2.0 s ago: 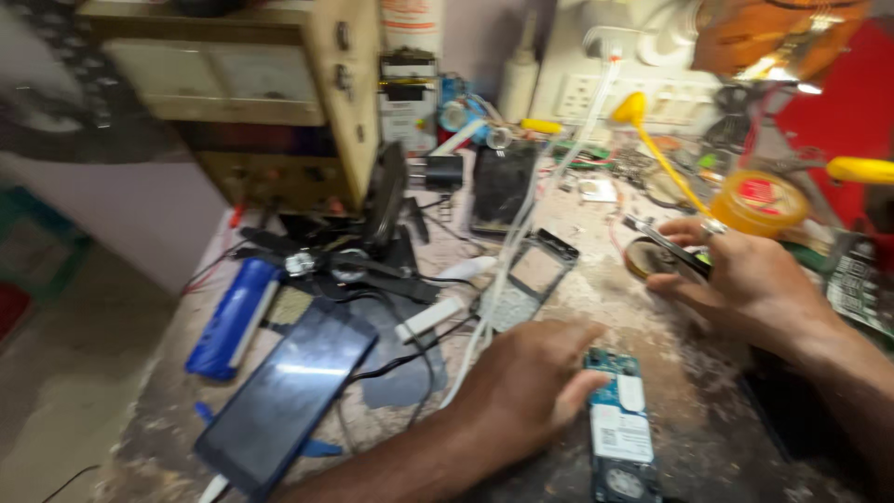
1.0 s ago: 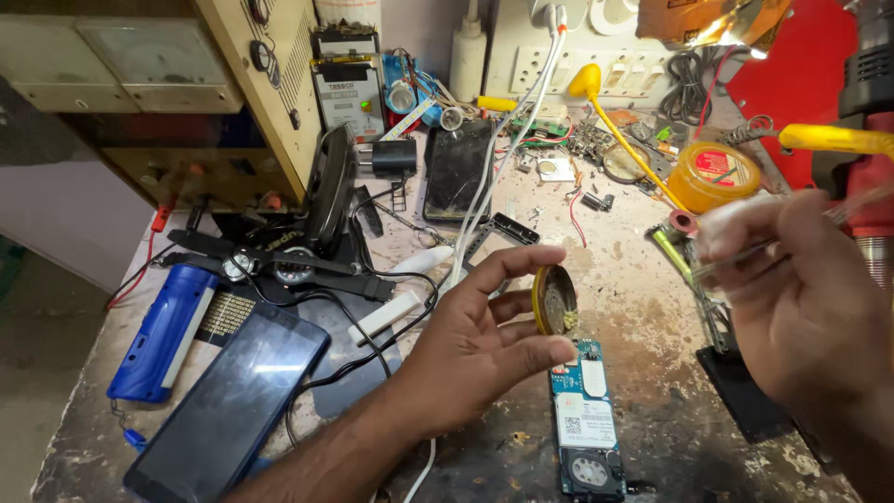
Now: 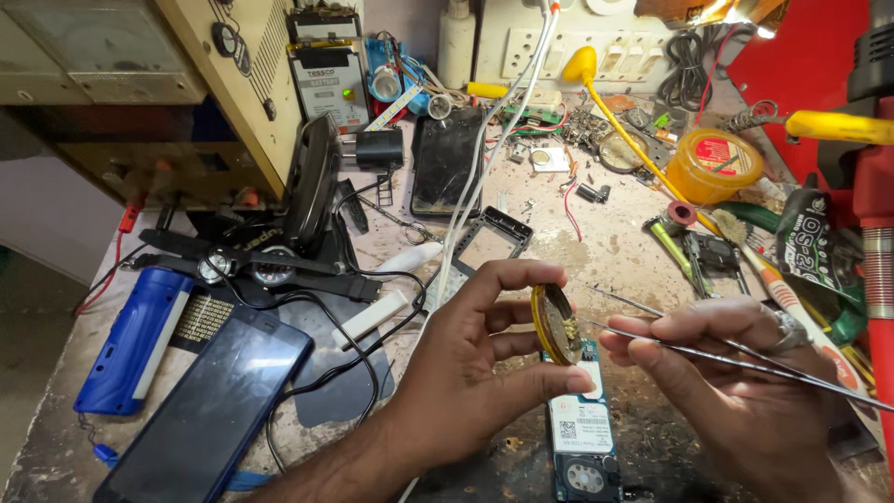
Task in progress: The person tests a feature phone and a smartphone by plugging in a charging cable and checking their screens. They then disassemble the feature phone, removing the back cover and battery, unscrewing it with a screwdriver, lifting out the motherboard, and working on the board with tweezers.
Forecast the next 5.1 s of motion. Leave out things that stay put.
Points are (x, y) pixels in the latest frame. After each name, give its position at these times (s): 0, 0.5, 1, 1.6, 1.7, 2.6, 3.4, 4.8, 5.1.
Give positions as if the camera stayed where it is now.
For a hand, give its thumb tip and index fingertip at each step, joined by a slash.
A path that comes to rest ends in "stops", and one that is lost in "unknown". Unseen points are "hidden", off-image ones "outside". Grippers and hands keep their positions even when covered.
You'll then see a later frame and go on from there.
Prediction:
small round metal tin: (556, 324) (554, 322) (532, 287) (562, 268) (553, 272) stops
metal tweezers: (740, 363) (745, 365) (794, 308) (827, 411) (804, 451) (711, 499) outside outside outside
blue phone motherboard with white label: (581, 423) (581, 423) (581, 423) (581, 423) (581, 423) (585, 449) (511, 488) (517, 499) (516, 499)
left hand: (576, 388)/(557, 280) (575, 384)/(553, 281) (562, 322)/(530, 243) (565, 301)/(533, 235) (582, 370)/(519, 302) outside/(527, 356) outside/(509, 417) outside/(514, 431) outside/(516, 428)
right hand: (647, 356)/(670, 332) (649, 351)/(670, 326) (698, 281)/(727, 254) (755, 371)/(736, 312) (741, 420)/(728, 359) (641, 464)/(667, 473) outside/(732, 458) outside outside

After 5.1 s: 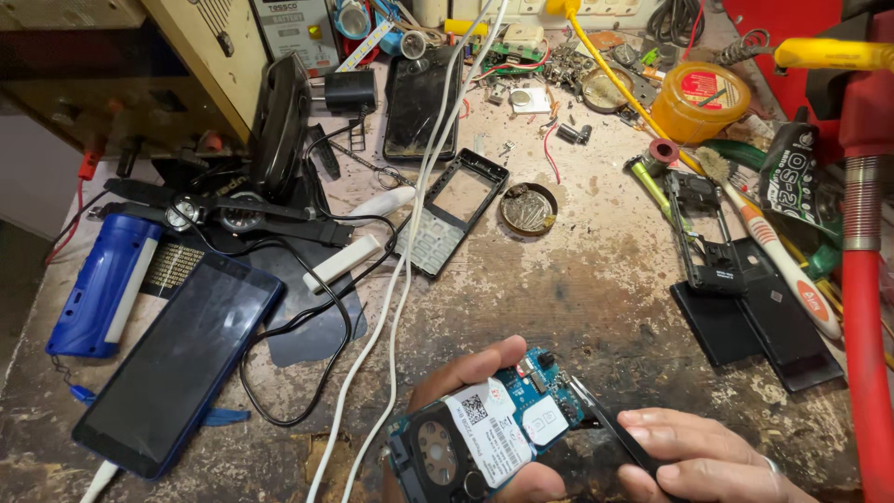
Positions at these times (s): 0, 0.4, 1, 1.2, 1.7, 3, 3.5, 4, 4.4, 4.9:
metal tweezers: (627, 443) (629, 446) (621, 446) (620, 446) (613, 444) (615, 448) (679, 389) (612, 343) stops
blue phone motherboard with white label: (487, 426) (489, 429) (488, 430) (488, 430) (484, 429) (504, 447) (512, 416) (553, 422) (535, 418) (535, 409)
yellow-handled soldering iron: (791, 53) (791, 53) (791, 53) (791, 53) (791, 53) (791, 53) (791, 53) (791, 53) (809, 35) (802, 264)
left hand: (551, 473)/(490, 363) (550, 466)/(490, 365) (544, 472)/(490, 366) (544, 470)/(491, 366) (537, 461)/(485, 368) outside/(506, 384) (582, 443)/(498, 376) (533, 395)/(536, 368) (523, 424)/(524, 395) (520, 431)/(522, 388)
right hand: (627, 468)/(679, 455) (626, 478)/(672, 456) (621, 484)/(659, 461) (619, 482)/(655, 457) (610, 477)/(647, 458) (611, 472)/(649, 459) (641, 378)/(648, 354) (723, 217)/(811, 144) (792, 42)/(825, 20) (792, 260)/(790, 257)

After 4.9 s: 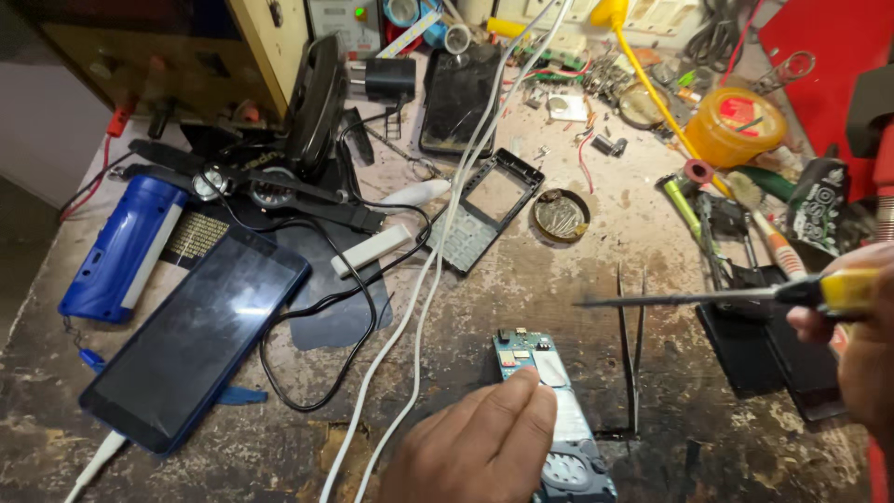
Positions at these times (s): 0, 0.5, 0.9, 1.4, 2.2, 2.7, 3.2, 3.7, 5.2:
metal tweezers: (633, 352) (633, 352) (633, 352) (633, 352) (633, 352) (633, 352) (633, 352) (633, 352) (682, 297)
yellow-handled soldering iron: (838, 291) (750, 291) (748, 292) (741, 292) (803, 232) (626, 267) outside outside hidden
left hand: (535, 433)/(540, 390) (555, 426)/(550, 397) (559, 430)/(553, 398) (561, 431)/(557, 402) (563, 431)/(558, 419) (560, 442)/(557, 416) (553, 419)/(549, 399) (562, 420)/(564, 392) (563, 431)/(567, 396)
right hand: (819, 287)/(814, 285) (797, 269)/(782, 289) (789, 265)/(785, 286) (786, 261)/(776, 284) (787, 261)/(785, 258) (629, 348)/(604, 333) outside outside (639, 326)/(626, 315)

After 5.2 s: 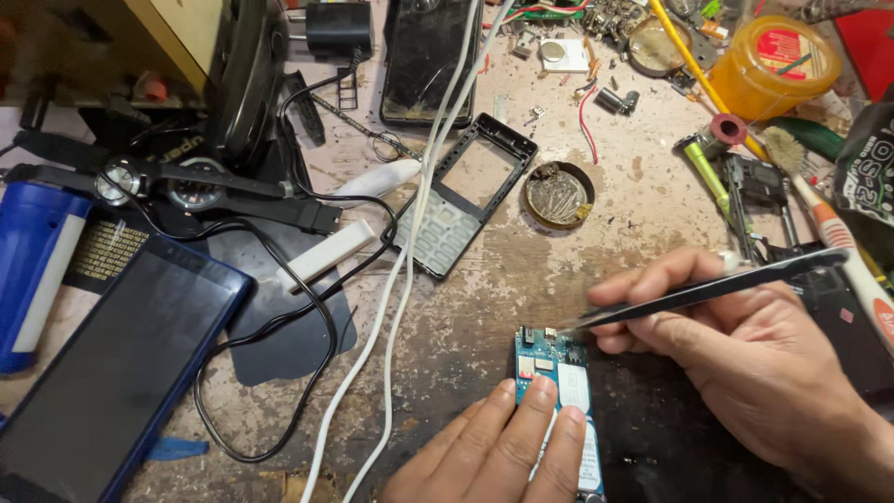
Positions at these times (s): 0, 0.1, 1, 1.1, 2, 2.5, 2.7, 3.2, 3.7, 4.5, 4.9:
metal tweezers: (705, 291) (703, 289) (716, 316) (718, 315) (717, 321) (721, 338) (718, 329) (721, 321) (719, 324) (724, 327) (721, 332)
left hand: (563, 449)/(567, 409) (564, 454)/(568, 412) (580, 424)/(564, 420) (575, 436)/(562, 425) (576, 429)/(563, 421) (565, 437)/(563, 412) stops
right hand: (651, 318)/(635, 304) (644, 323)/(631, 297) (625, 356)/(644, 307) (625, 355)/(646, 306) (626, 357)/(647, 308) (632, 363)/(625, 334) (632, 360)/(629, 331) (634, 353)/(631, 326) (628, 354)/(628, 326) (637, 350)/(639, 328) (635, 359)/(638, 336)

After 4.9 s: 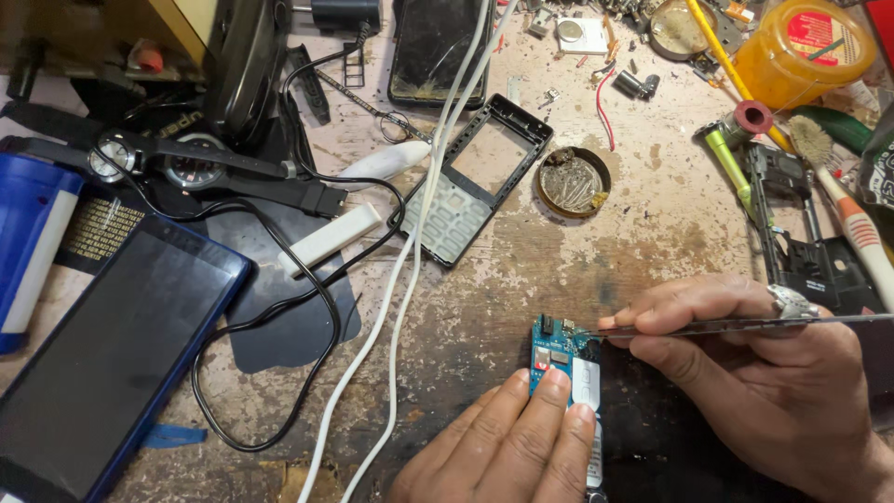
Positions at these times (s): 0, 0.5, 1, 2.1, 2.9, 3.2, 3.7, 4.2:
metal tweezers: (740, 326) (741, 328) (740, 334) (740, 325) (740, 327) (740, 325) (767, 286) (663, 291)
right hand: (646, 351)/(650, 328) (648, 351)/(648, 327) (646, 357)/(646, 334) (645, 357)/(644, 331) (642, 354)/(638, 330) (640, 351)/(639, 328) (690, 310)/(691, 277) (704, 262)/(776, 181)

